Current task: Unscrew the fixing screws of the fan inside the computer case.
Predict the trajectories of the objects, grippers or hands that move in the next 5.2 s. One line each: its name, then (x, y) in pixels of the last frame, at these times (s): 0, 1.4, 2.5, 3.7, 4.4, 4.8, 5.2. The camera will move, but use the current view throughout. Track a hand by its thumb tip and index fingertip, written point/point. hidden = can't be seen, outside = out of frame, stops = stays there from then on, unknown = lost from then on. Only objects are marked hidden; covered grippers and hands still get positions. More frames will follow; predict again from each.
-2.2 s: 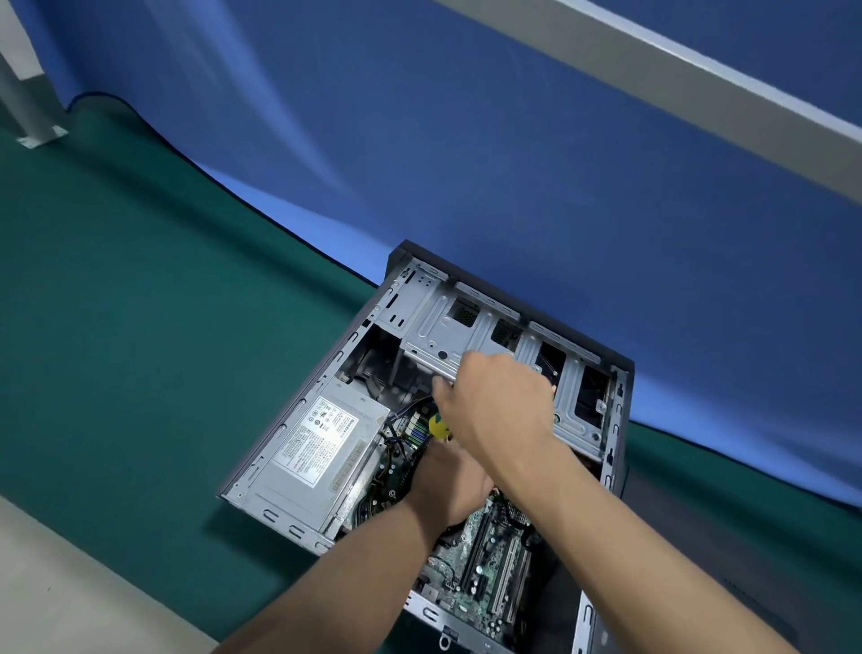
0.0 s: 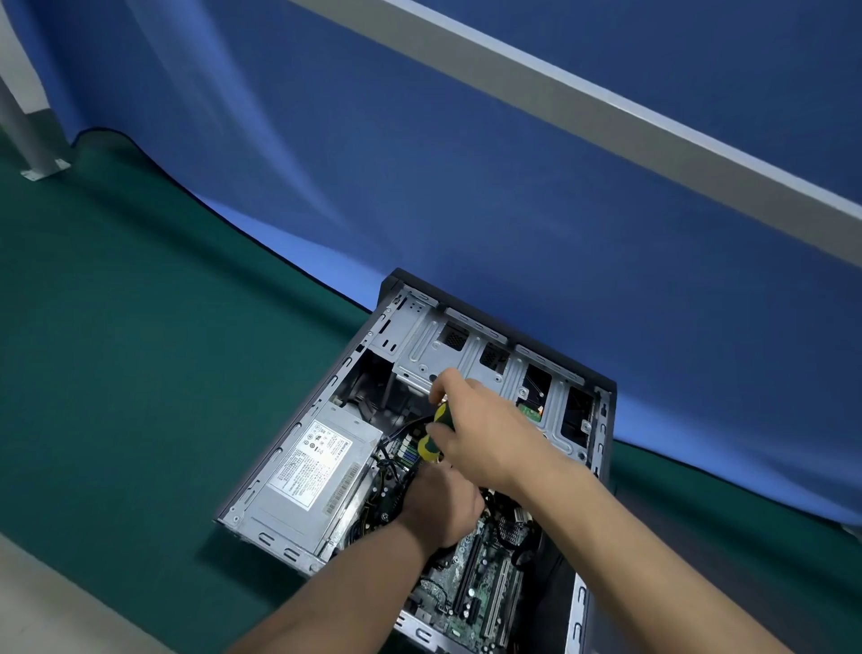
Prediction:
yellow and green screwdriver: (432, 442) (447, 451) (453, 448) (453, 445) (439, 449) stops
left hand: (472, 490)/(468, 475) (466, 499)/(450, 512) (472, 484)/(458, 479) (473, 483)/(457, 481) (468, 543)/(456, 520) (465, 503)/(447, 525) (479, 534)/(456, 519)
right hand: (421, 414)/(434, 397) (442, 393)/(473, 405) (464, 410)/(478, 416) (461, 396)/(484, 403) (434, 420)/(460, 411) (440, 427)/(437, 405) (433, 431)/(436, 403)

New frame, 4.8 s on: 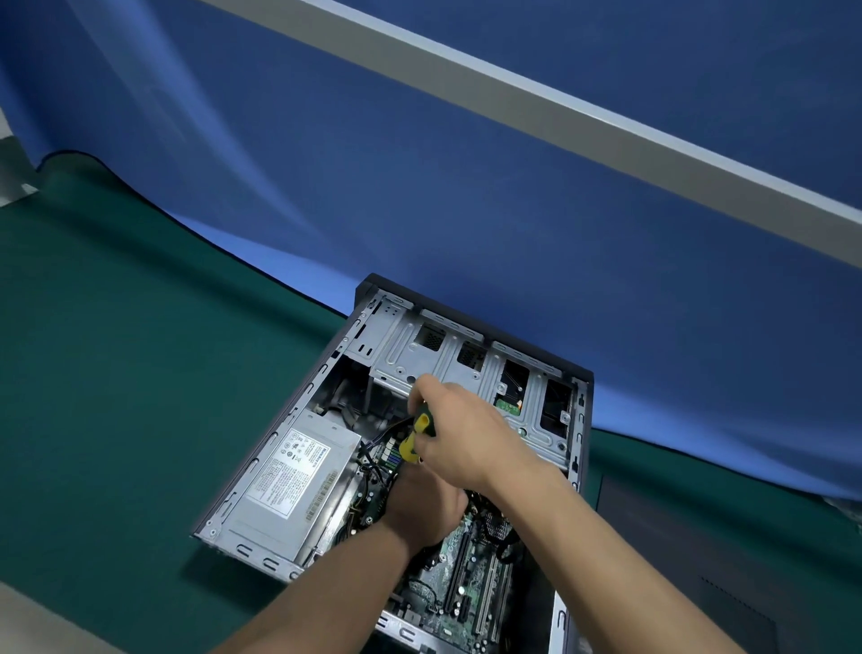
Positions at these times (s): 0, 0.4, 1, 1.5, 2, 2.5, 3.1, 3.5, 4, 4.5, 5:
yellow and green screwdriver: (414, 444) (413, 443) (417, 435) (447, 425) (502, 462) (429, 488) (415, 492) (392, 492) (384, 486) (393, 491) (381, 488)
left hand: (449, 501)/(433, 524) (464, 531)/(440, 517) (445, 521)/(436, 514) (468, 478)/(449, 486) (423, 510)/(449, 492) (421, 512)/(429, 492) (416, 512)/(431, 490) (409, 505)/(408, 490) (403, 479)/(406, 466) (403, 484)/(406, 472) (404, 470)/(405, 462)
right hand: (414, 426)/(410, 405) (407, 431)/(409, 403) (407, 405)/(413, 388) (462, 401)/(474, 394) (543, 427)/(551, 435) (446, 468)/(461, 470) (429, 474)/(442, 471) (386, 449)/(431, 476) (382, 457)/(404, 453) (390, 445)/(425, 447) (376, 471)/(398, 458)

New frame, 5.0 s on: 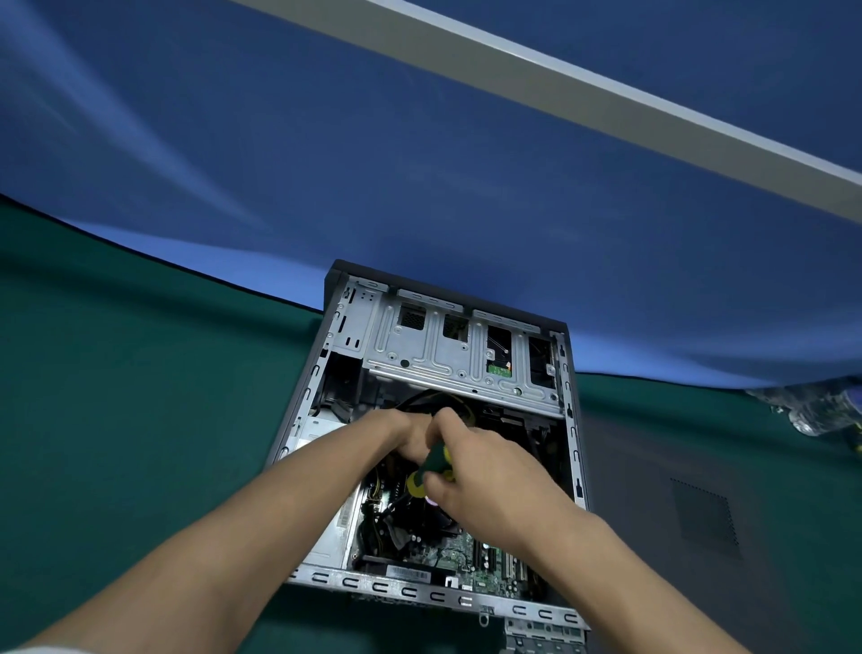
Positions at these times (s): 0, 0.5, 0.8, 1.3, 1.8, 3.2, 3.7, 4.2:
left hand: (419, 453)/(422, 445) (419, 444)/(424, 440) (419, 454)/(417, 451) (420, 444)/(419, 443) (425, 470)/(418, 469) (429, 469)/(427, 469) (425, 472)/(425, 472) (432, 468)/(427, 470)
right hand: (413, 463)/(430, 446) (414, 462)/(432, 447) (418, 462)/(428, 442) (409, 435)/(436, 439) (416, 460)/(439, 445) (433, 467)/(442, 442) (422, 452)/(464, 444) (436, 461)/(457, 444)

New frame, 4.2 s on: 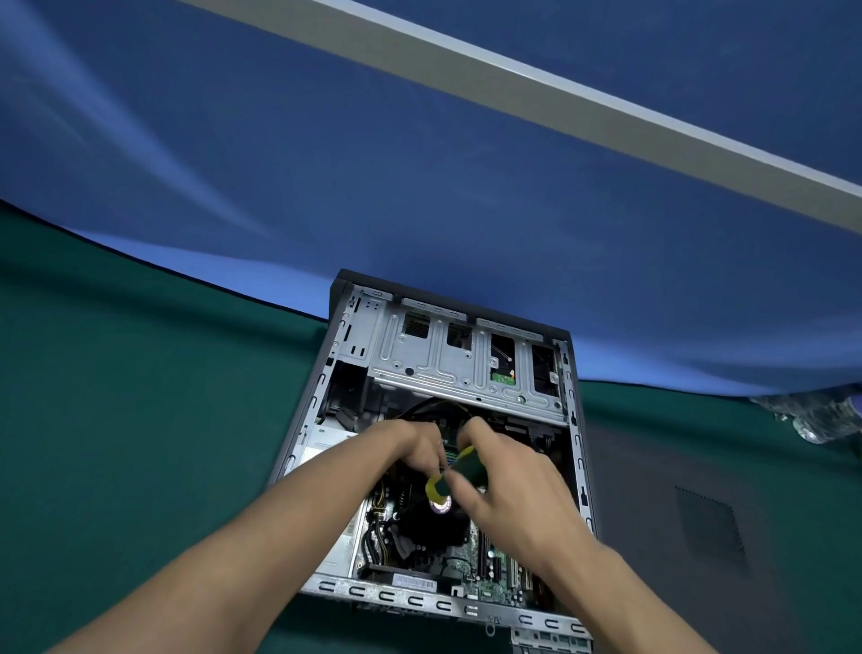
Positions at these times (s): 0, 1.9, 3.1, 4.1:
yellow and green screwdriver: (443, 484) (445, 487) (452, 482) (466, 377)
left hand: (437, 476)/(432, 478) (432, 479)/(425, 476) (437, 482)/(433, 476) (401, 415)/(399, 421)
right hand: (442, 469)/(463, 452) (437, 485)/(453, 464) (458, 465)/(466, 443) (526, 369)/(516, 382)

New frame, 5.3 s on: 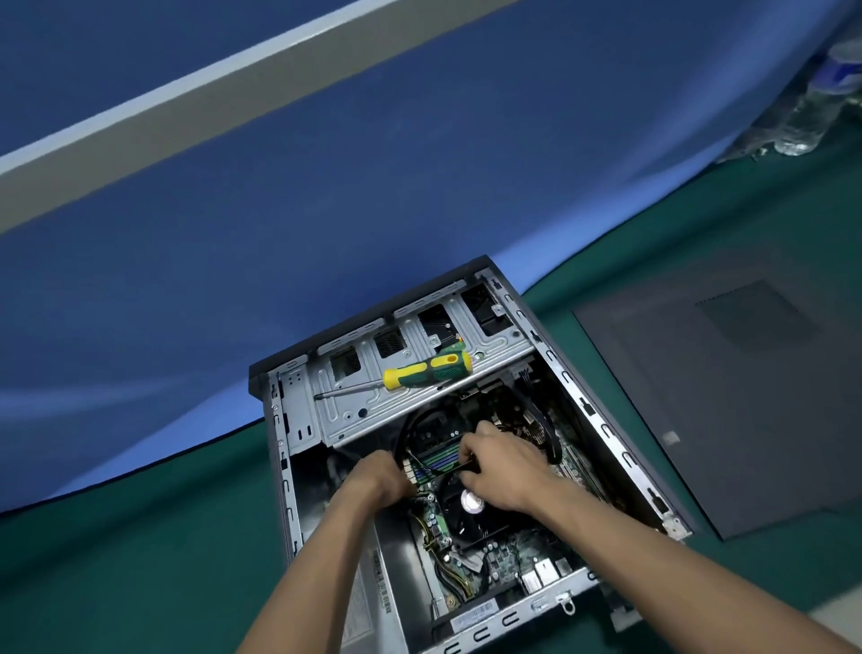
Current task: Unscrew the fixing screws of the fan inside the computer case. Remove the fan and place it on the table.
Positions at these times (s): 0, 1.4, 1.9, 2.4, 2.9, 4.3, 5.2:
black CPU fan with heatsink: (475, 504) (470, 501) (476, 512) (457, 473) (612, 304) (604, 310) (611, 321)
left hand: (411, 486)/(399, 492) (430, 456)/(422, 475) (423, 457)/(416, 475) (380, 473)/(391, 487) (541, 322)/(579, 320) (569, 321)/(575, 339) (480, 363)/(487, 394)
right hand: (456, 470)/(456, 454) (458, 523)/(436, 458) (465, 546)/(430, 460) (454, 514)/(426, 418) (649, 304)/(608, 234) (595, 326)/(578, 306) (514, 334)/(533, 323)

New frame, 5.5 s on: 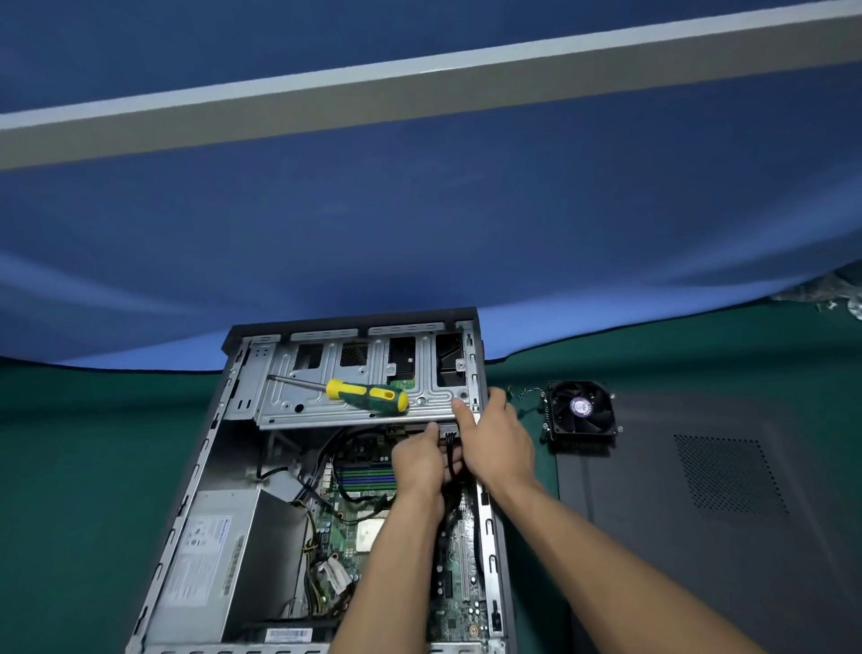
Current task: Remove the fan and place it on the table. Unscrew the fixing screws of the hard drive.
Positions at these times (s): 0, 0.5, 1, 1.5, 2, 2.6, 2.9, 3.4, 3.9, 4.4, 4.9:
yellow and green screwdriver: (343, 391) (343, 391) (343, 391) (343, 391) (349, 392) (337, 358) (354, 331) (375, 353) (372, 347) (354, 345) (372, 348)
left hand: (435, 427)/(446, 434) (437, 428)/(456, 445) (434, 425)/(453, 467) (418, 444)/(438, 468) (367, 407)/(379, 431) (327, 368)/(331, 343) (360, 378)/(360, 343) (389, 399)/(391, 385) (385, 394)/(397, 380) (378, 403)/(388, 373) (381, 401)/(390, 381)
right hand: (458, 395)/(488, 392) (457, 395)/(489, 389) (462, 394)/(485, 395) (462, 394)/(485, 396) (399, 389)/(413, 370) (338, 354)/(353, 348) (354, 285)/(389, 306) (380, 301)/(399, 318) (395, 286)/(408, 309) (340, 274)/(356, 289) (371, 309)/(383, 300)

